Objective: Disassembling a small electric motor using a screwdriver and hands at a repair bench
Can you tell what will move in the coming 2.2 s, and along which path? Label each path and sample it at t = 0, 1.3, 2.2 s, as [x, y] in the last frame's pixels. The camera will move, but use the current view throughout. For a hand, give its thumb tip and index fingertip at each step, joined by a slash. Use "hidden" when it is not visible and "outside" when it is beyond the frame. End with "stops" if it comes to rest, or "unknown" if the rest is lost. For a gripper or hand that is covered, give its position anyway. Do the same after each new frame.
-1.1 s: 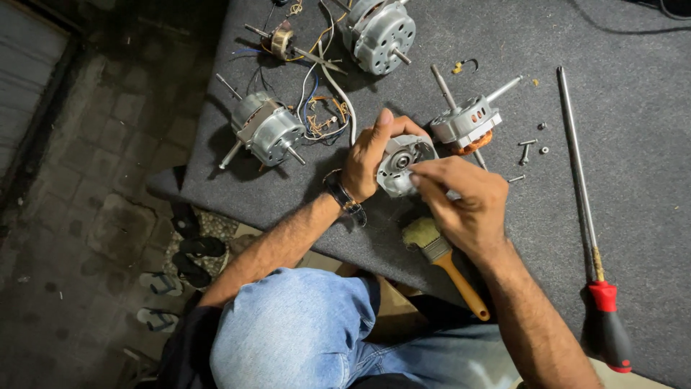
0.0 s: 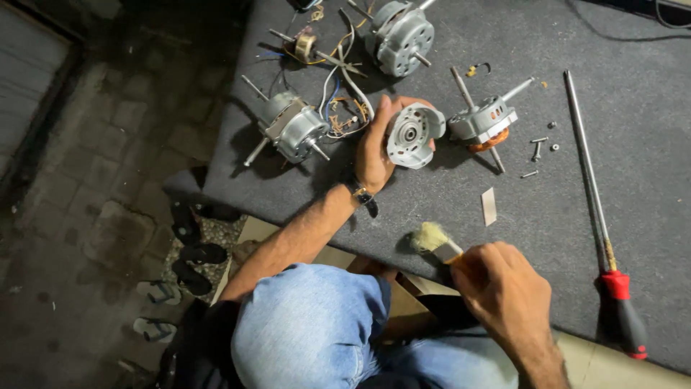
gray metal motor end cover: [413, 135] [422, 152] [416, 152]
paintbrush with orange handle: [453, 255] [422, 196] [428, 184]
left hand: [385, 100]/[430, 113] [402, 111]/[443, 132] [396, 115]/[435, 135]
right hand: [457, 270]/[471, 269] [425, 212]/[428, 213] [433, 198]/[431, 202]

